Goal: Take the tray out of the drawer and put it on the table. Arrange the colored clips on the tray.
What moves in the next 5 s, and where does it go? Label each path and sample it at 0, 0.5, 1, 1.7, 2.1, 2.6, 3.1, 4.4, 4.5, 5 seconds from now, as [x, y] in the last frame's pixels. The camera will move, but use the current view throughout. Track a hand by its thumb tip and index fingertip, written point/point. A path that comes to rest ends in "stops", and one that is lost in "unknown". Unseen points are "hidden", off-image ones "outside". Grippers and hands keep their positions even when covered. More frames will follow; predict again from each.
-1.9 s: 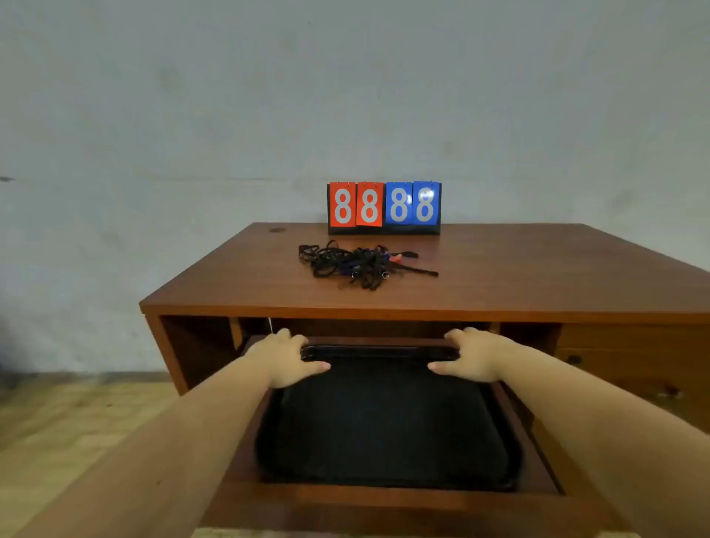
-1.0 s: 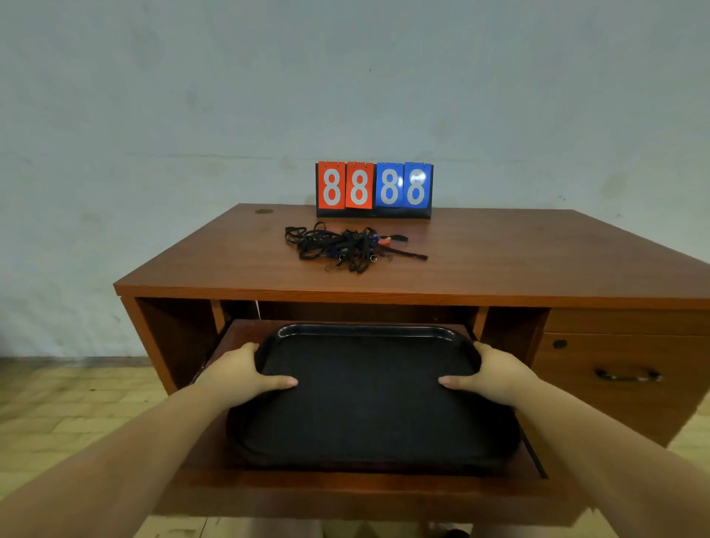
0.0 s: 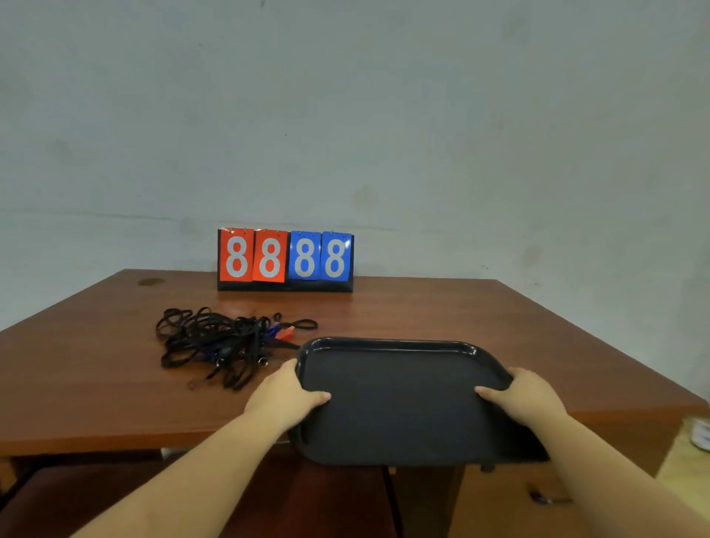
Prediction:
black plastic tray: [408, 398] [429, 374] [409, 372] [394, 367] stops
bundle of black straps: [215, 342] [215, 342] [215, 342] [215, 342] [210, 334] [225, 335] [229, 335] [112, 369] [122, 374] [84, 374]
left hand: [330, 391]/[307, 363] [363, 363]/[337, 347] [348, 357]/[319, 337] [238, 356]/[225, 339] [203, 359]/[189, 336] [213, 340]/[199, 304] [208, 320]/[204, 323] [95, 319]/[90, 334] [107, 336]/[93, 349] [171, 330]/[166, 329]
right hand: [472, 386]/[496, 383] [486, 363]/[506, 365] [466, 355]/[486, 355] [302, 354]/[325, 333] [216, 353]/[242, 329] [216, 345]/[238, 311] [235, 316]/[240, 308] [93, 339]/[116, 333] [108, 350]/[141, 336] [223, 343]/[228, 334]

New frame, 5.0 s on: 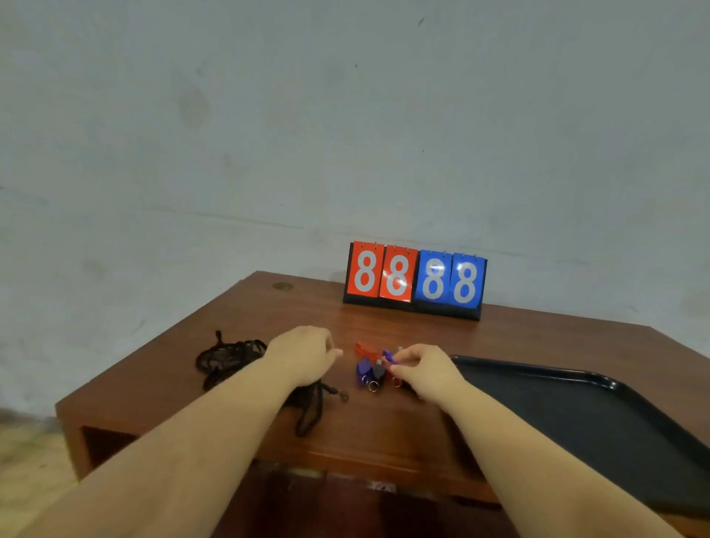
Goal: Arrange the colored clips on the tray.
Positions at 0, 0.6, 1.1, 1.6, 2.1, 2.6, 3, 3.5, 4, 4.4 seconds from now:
blue whistle-shaped clip: [364, 369] [362, 372] [367, 374] [369, 349] [431, 380] [482, 378] [471, 364] [464, 370] [461, 369] [469, 368]
black whistle-shaped clip: [377, 373] [381, 376] [385, 377] [404, 355] [482, 385] [508, 381] [486, 363] [486, 371] stops
left hand: [344, 347]/[333, 343] [367, 369]/[362, 359] [371, 371]/[365, 363] [377, 360]/[368, 336] [435, 390]/[424, 354] [484, 390]/[480, 367] [475, 365]/[471, 350] [471, 369]/[465, 358] [467, 366]/[460, 352] [472, 366]/[469, 353]
right hand: [389, 367]/[389, 357] [374, 380]/[374, 362] [386, 379]/[380, 367] [408, 365]/[405, 347] [486, 393]/[480, 376] [511, 389]/[509, 373] [488, 367]/[486, 354] [484, 374]/[485, 359] [479, 371]/[476, 356] [483, 371]/[484, 357]

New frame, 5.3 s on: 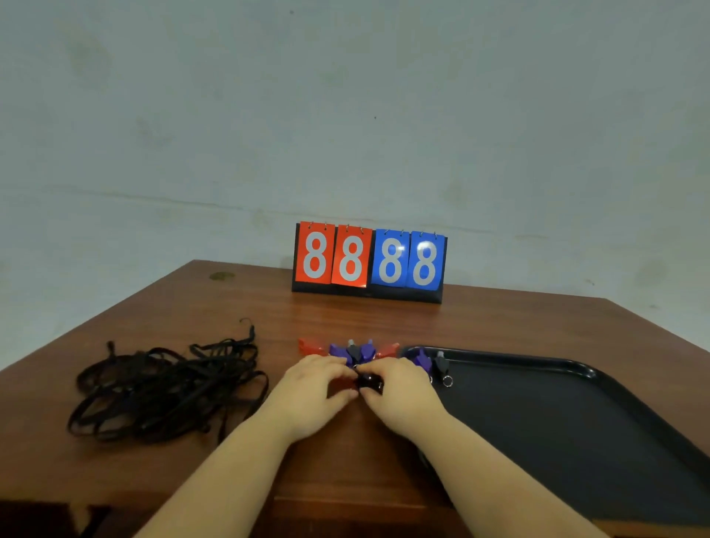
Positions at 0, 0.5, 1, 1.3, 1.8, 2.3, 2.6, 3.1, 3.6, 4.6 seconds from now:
red whistle-shaped clip: [334, 378] [333, 380] [337, 381] [357, 373] [463, 352] [460, 369] stops
black whistle-shaped clip: [369, 380] [358, 385] [363, 380] [399, 345] [495, 347] [482, 368] [479, 364] stops
left hand: [358, 386]/[360, 365] [342, 395]/[341, 360] [350, 398]/[340, 354] [377, 389]/[362, 347] [490, 368]/[471, 334] [480, 381]/[463, 347] [479, 378]/[462, 340] [374, 334]/[368, 313] [324, 348]/[324, 325] [328, 373]/[327, 345]
right hand: [360, 382]/[352, 360] [352, 388]/[358, 366] [356, 386]/[361, 365] [394, 352]/[398, 332] [487, 351]/[491, 337] [475, 369]/[479, 357] [472, 361]/[477, 348] [435, 347]/[431, 334] [344, 355]/[343, 336] [342, 365]/[335, 348]

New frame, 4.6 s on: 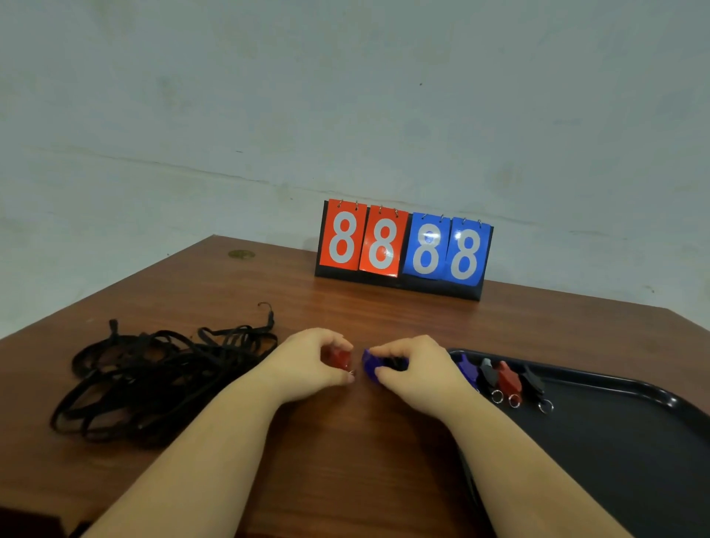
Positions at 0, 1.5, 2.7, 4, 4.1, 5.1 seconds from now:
red whistle-shaped clip: [338, 358] [488, 364] [549, 387] stops
blue whistle-shaped clip: [374, 363] [555, 369] [576, 390] stops
black whistle-shaped clip: [386, 354] [386, 354] [386, 354] [377, 359] [376, 359] [362, 349]
left hand: [356, 375]/[355, 341] [520, 393]/[507, 339] [576, 406]/[555, 361] [389, 372]/[388, 340] [394, 375]/[386, 340] [383, 364]/[364, 319]
right hand: [372, 367]/[363, 346] [548, 390]/[548, 346] [578, 403]/[573, 368] [406, 363]/[399, 343] [403, 364]/[398, 344] [384, 365]/[386, 344]

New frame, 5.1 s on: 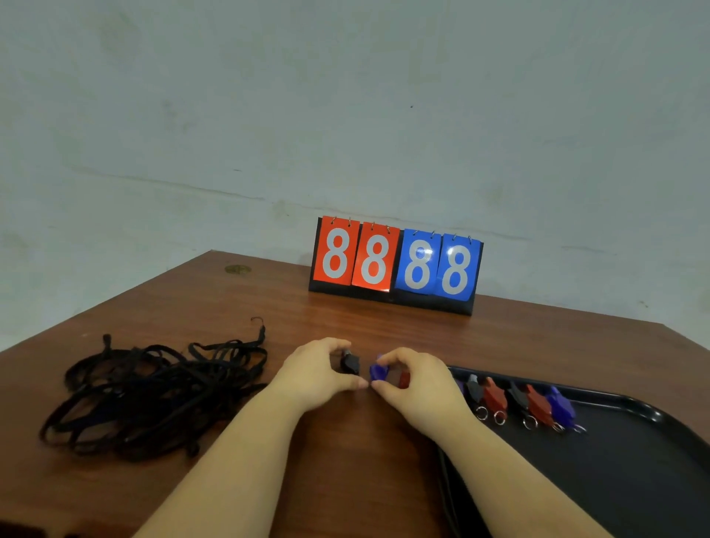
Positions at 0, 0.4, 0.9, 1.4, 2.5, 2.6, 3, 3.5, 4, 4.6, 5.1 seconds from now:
black whistle-shaped clip: [349, 364] [381, 344] [571, 400] [604, 407] hidden hidden [585, 412] stops
blue whistle-shaped clip: [378, 372] [426, 341] [646, 401] [624, 409] hidden hidden [607, 417] stops
red whistle-shaped clip: [405, 378] [405, 378] [405, 378] [405, 378] [405, 378] [405, 378] [405, 378] [403, 378] [397, 366] [461, 332] [698, 393]
left hand: [369, 378]/[353, 334] [402, 362]/[387, 311] [605, 437]/[575, 369] [632, 433]/[600, 379] [534, 372]/[512, 332] [487, 356]/[469, 321] [387, 370]/[382, 342] [409, 383]/[397, 364] [400, 380]/[398, 351] [457, 321]/[462, 321] [682, 383]/[658, 370]
right hand: [370, 379]/[373, 359] [421, 351]/[421, 328] [643, 416]/[637, 386] [626, 421]/[619, 396] [581, 396]/[570, 371] [545, 387]/[534, 364] [419, 374]/[417, 352] [408, 369]/[409, 365] [407, 367]/[400, 342] [467, 334]/[460, 320] [681, 411]/[682, 370]

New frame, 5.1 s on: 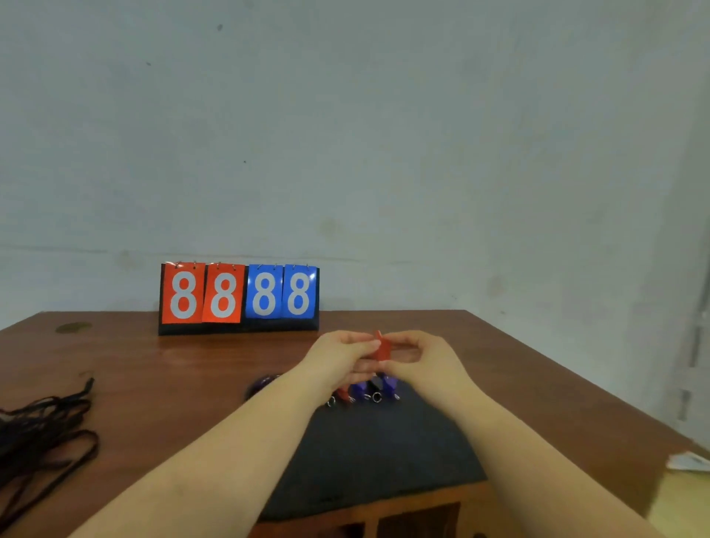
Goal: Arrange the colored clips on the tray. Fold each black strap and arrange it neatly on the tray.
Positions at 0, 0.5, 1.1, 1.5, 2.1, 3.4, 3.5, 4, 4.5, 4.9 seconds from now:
red whistle-shaped clip: [382, 349] [414, 353] [405, 380] [402, 385] stops
single black strap: hidden hidden hidden hidden hidden [176, 418] [180, 420] [169, 411] [205, 389] outside
left hand: [380, 346]/[379, 341] [414, 348]/[411, 342] [406, 372]/[400, 373] [380, 350]/[373, 346] [92, 438]/[102, 425] [154, 420]/[156, 437] [143, 421]/[147, 444] [170, 398]/[174, 416] [132, 396]/[157, 389] [97, 535]/[134, 513]
right hand: [373, 363]/[378, 338] [410, 364]/[410, 347] [403, 388]/[402, 387] [402, 376]/[404, 360] [143, 459]/[158, 431] [222, 396]/[221, 393] [269, 388]/[265, 387] [168, 403]/[162, 435] [260, 367]/[268, 402] [223, 512]/outside

